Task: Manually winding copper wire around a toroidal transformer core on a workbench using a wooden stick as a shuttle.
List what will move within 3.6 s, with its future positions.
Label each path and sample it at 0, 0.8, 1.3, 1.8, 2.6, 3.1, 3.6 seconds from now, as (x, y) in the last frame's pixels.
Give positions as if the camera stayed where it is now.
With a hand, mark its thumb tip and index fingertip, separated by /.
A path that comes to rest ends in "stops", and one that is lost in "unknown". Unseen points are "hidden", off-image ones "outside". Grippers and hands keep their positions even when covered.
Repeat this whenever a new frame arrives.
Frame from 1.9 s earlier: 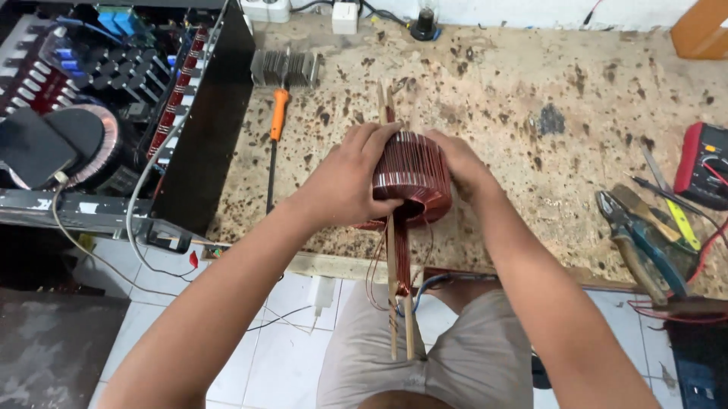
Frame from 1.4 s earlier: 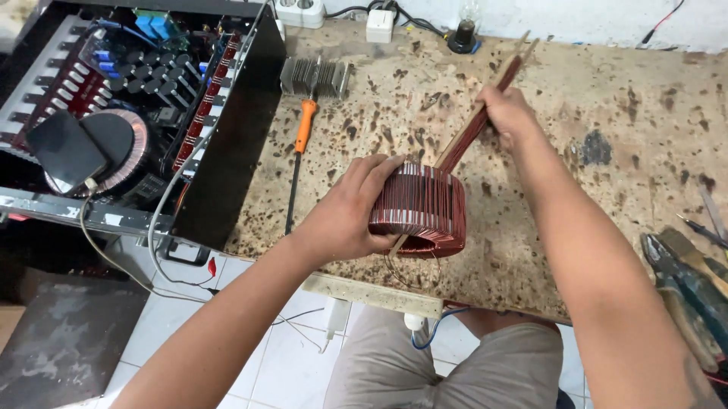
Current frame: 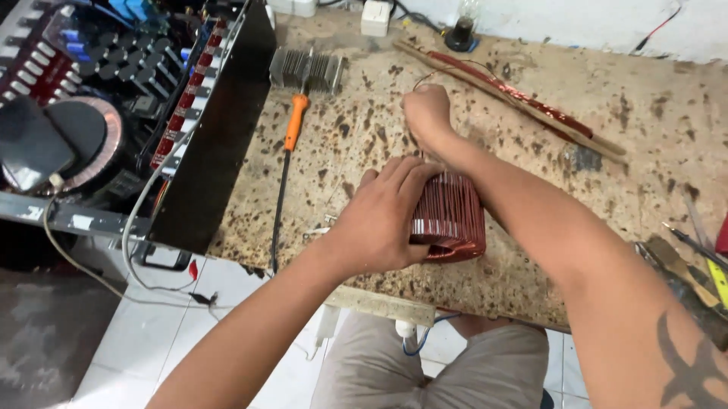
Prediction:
copper-wound toroidal transformer core: (441, 216) (418, 294) (413, 295) (433, 230) (438, 220) (441, 216) (449, 216)
loose length of copper wire: (423, 78) (473, 196) (473, 204) (444, 173) (468, 316) (455, 248) (463, 246)
left hand: (425, 247)/(437, 168) (429, 344)/(430, 359) (425, 352)/(425, 363) (423, 260)/(407, 150) (425, 247)/(421, 147) (436, 259)/(429, 159) (437, 250)/(430, 167)
right hand: (410, 108)/(409, 107) (445, 258)/(437, 251) (443, 281)/(435, 272) (437, 180)/(433, 201) (454, 330)/(438, 324) (418, 270)/(411, 267) (416, 272)/(406, 275)

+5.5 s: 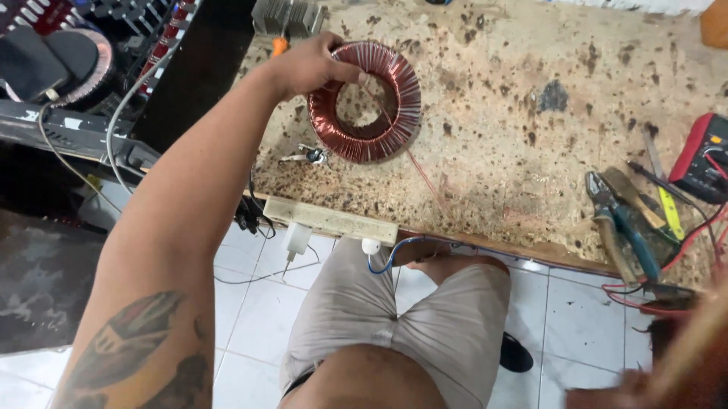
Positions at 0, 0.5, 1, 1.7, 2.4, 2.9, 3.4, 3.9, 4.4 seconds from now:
copper-wound toroidal transformer core: (364, 101) (365, 120) (366, 116) (363, 123) (365, 124) (365, 126) (355, 117) (356, 123) (349, 127)
wooden shuttle stick loaded with copper wire: hidden hidden hidden (343, 121) (443, 18) stops
loose length of copper wire: hidden hidden hidden (307, 224) (400, 54) (385, 48) outside outside (318, 62)
left hand: (360, 82)/(343, 52) (367, 127)/(354, 61) (362, 130)/(352, 57) (344, 158)/(342, 74) (350, 159)/(343, 75) (360, 156)/(343, 78) (360, 142)/(348, 78) (355, 147)/(348, 66) (356, 139)/(353, 77)

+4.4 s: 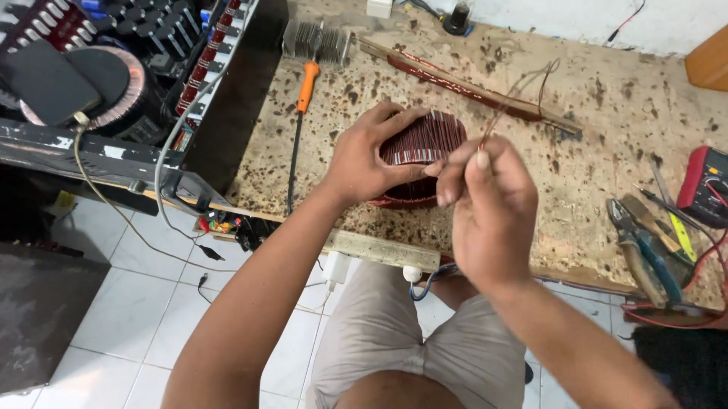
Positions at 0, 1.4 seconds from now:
loose length of copper wire: (497, 116) (515, 172)
left hand: (428, 169)/(423, 108) (417, 187)/(413, 108)
right hand: (472, 157)/(459, 164) (502, 238)/(492, 223)

